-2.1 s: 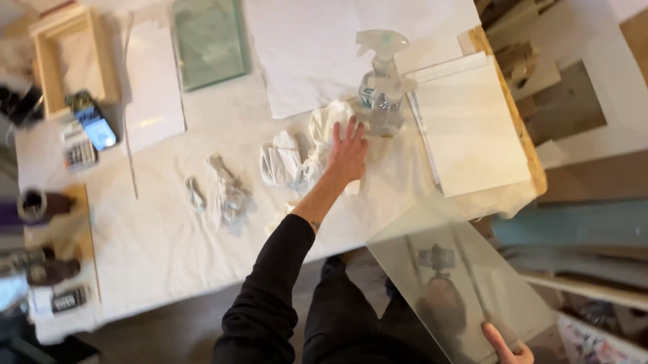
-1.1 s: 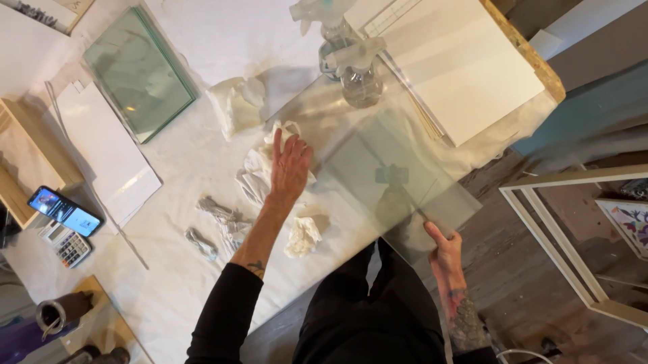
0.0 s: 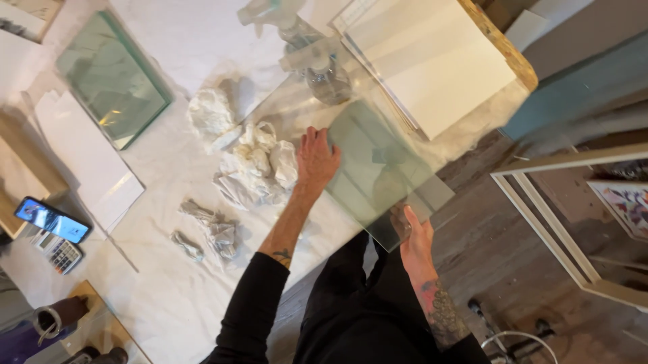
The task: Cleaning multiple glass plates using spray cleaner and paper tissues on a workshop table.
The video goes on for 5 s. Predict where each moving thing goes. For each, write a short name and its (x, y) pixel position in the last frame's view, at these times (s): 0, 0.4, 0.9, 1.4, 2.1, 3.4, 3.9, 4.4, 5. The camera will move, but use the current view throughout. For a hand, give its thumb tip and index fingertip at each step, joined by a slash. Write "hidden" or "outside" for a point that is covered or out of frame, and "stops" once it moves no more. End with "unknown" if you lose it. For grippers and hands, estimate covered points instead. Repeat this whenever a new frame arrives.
stack of greenish glass plates: (383, 174) (381, 171) (382, 172) (381, 175) (381, 174) (375, 163) (371, 156) (375, 152) (360, 146)
clear spray bottle: (324, 75) (324, 75) (324, 75) (316, 57) (246, 55) (254, 61) stops
spray bottle with teal label: (294, 38) (294, 38) (294, 38) (290, 17) (199, 26) (221, 48) stops
left hand: (335, 147)/(326, 131) (338, 140)/(325, 128) (354, 78)/(284, 31) (328, 47)/(281, 12) (245, 34)/(196, 16) (344, 116)/(335, 106) (348, 111)/(337, 96) (355, 111)/(340, 96) (360, 192)/(337, 181)
right hand: (408, 209)/(406, 201) (405, 209)/(405, 203) (409, 208)/(408, 201) (410, 210)/(408, 203) (409, 208)/(409, 200) (401, 207)/(401, 199) (400, 194)/(400, 191) (401, 191)/(410, 216) (402, 151)/(416, 126)

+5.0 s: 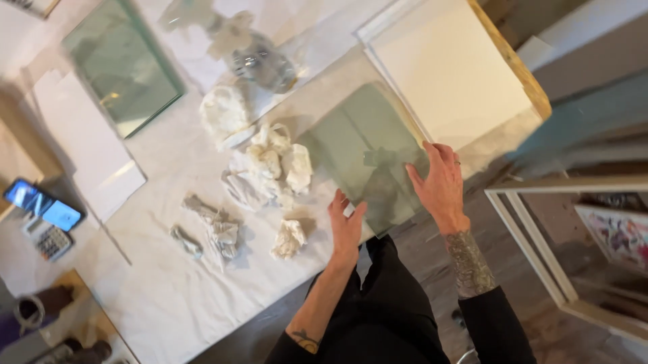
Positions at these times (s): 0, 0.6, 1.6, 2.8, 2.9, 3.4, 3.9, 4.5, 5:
stack of greenish glass plates: (367, 160) (373, 162) (377, 158) (394, 153) stops
single clear glass plate: hidden hidden hidden (378, 190) (321, 234) (155, 349) (143, 347) (127, 354) (126, 350)
folded white paper towel: (246, 184) (246, 184) (246, 184) (246, 184) (246, 184) (246, 184) (246, 184) (246, 184) (258, 177)
left hand: (363, 206)/(339, 192) (376, 196)/(346, 186) (363, 191)/(348, 184) (317, 202)/(316, 193) (256, 247)/(256, 237) (137, 333)/(138, 328) (140, 302)/(141, 289) (116, 357)/(85, 334) (115, 360)/(97, 342)
right hand: (411, 169)/(427, 146) (407, 163)/(423, 146) (406, 167)/(424, 142) (407, 154)/(424, 114) (336, 190)/(331, 134) outside/(172, 359) outside (161, 343)/(165, 324) (271, 194)/(270, 178)

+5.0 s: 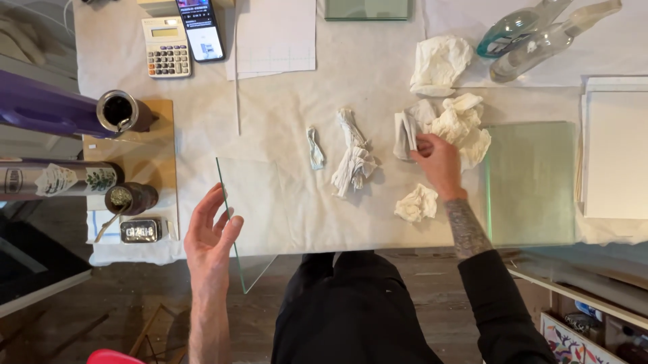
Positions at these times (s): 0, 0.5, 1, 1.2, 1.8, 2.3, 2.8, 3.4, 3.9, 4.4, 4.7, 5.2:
single clear glass plate: (249, 217) (249, 216) (246, 220) (230, 227) (219, 257) (210, 236) (223, 234) (256, 222) (260, 212) (233, 230) (206, 247) (217, 234)
clear spray bottle: (542, 47) (542, 47) (542, 47) (542, 47) (542, 47) (542, 47) (542, 47) (530, 52) (501, 129) (453, 258) (339, 306) (321, 311)
folded white paper towel: (411, 131) (437, 116) (357, 109) (274, 102) (174, 222) (184, 220) (201, 210) (227, 216) (225, 211) (202, 219) (178, 231) (188, 232)
left hand: (239, 220)/(219, 192) (232, 218)/(215, 191) (232, 221)/(201, 192) (232, 224)/(177, 200) (215, 237)/(186, 233) (212, 234)/(194, 233) (212, 231)/(209, 232) (228, 225)/(226, 231) (225, 219)/(224, 225) (202, 230)/(203, 241) (180, 245)/(182, 247) (175, 240)/(167, 222)
right hand: (412, 153)/(418, 139) (462, 135)/(456, 126) (371, 117)/(372, 98) (287, 113)/(283, 87) (169, 217)/(158, 218) (199, 233)/(183, 202) (411, 167)/(419, 150) (552, 34)/(572, 7) unknown

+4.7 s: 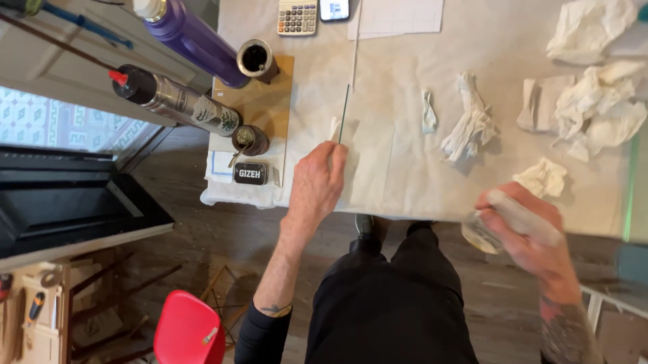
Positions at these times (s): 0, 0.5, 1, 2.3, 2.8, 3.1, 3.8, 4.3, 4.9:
single clear glass plate: (362, 157) (362, 154) (367, 150) (358, 154) (336, 143) (331, 136) (338, 139) (326, 143) (325, 136)
clear spray bottle: (503, 224) (478, 229) (480, 207) (508, 33) (438, 29) (431, 34) stops
folded white paper towel: (338, 140) (333, 150) (334, 149) (325, 153) (313, 143) (309, 139) (310, 145) (309, 148) (305, 143)
narrow crumpled white tissue: (468, 91) (468, 91) (468, 91) (468, 91) (468, 91) (461, 84) (402, 143) (393, 130) (388, 125)
left hand: (344, 148)/(338, 155) (326, 153)/(319, 137) (325, 150)/(327, 140) (306, 148)/(309, 145) (300, 139)/(311, 141) (295, 136)/(307, 133) (287, 135)/(301, 137) (282, 134)/(302, 141) (276, 138)/(297, 138)
right hand: (484, 210)/(485, 200) (455, 217)/(457, 209) (450, 198)/(451, 192) outside (429, 32)/(441, 3) (455, 86)/(468, 72) (407, 138)/(416, 130) (389, 131)/(396, 124) (386, 125)/(394, 116)

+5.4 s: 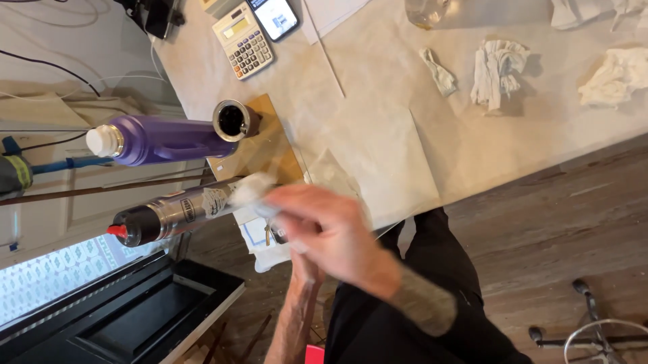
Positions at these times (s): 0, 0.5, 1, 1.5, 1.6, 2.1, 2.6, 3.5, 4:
folded white paper towel: (332, 177) (337, 196) (329, 197) (327, 179) (332, 192) (329, 193) (325, 199) (330, 202) (338, 193)
narrow crumpled white tissue: (253, 192) (391, 138) (409, 153) (313, 197) (271, 226) (423, 179) (345, 237) (416, 170) (270, 229)
left hand: (284, 214)/(314, 190) (283, 211)/(323, 191) (272, 212)/(316, 191) (276, 214)/(320, 195) (279, 225)/(306, 207) (268, 210)/(317, 192) (263, 211)/(315, 193) (268, 212)/(316, 195) (277, 212)/(318, 198)
right hand: (280, 221)/(270, 200) (388, 134)/(388, 119) (407, 149)/(409, 135) (327, 213)/(324, 195) (303, 245)/(297, 226) (424, 180)/(426, 166) (359, 257)/(359, 238) (421, 172)/(422, 160) (301, 246)/(287, 226)

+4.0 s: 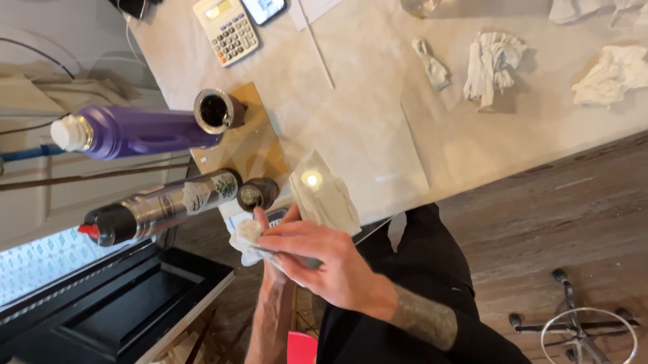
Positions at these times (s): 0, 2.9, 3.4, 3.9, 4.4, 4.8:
single clear glass plate: (356, 172) hidden hidden hidden (338, 220) (352, 199)
folded white paper towel: (324, 194) hidden hidden hidden (333, 214) (325, 212)
narrow crumpled white tissue: (248, 239) hidden (403, 57) stops

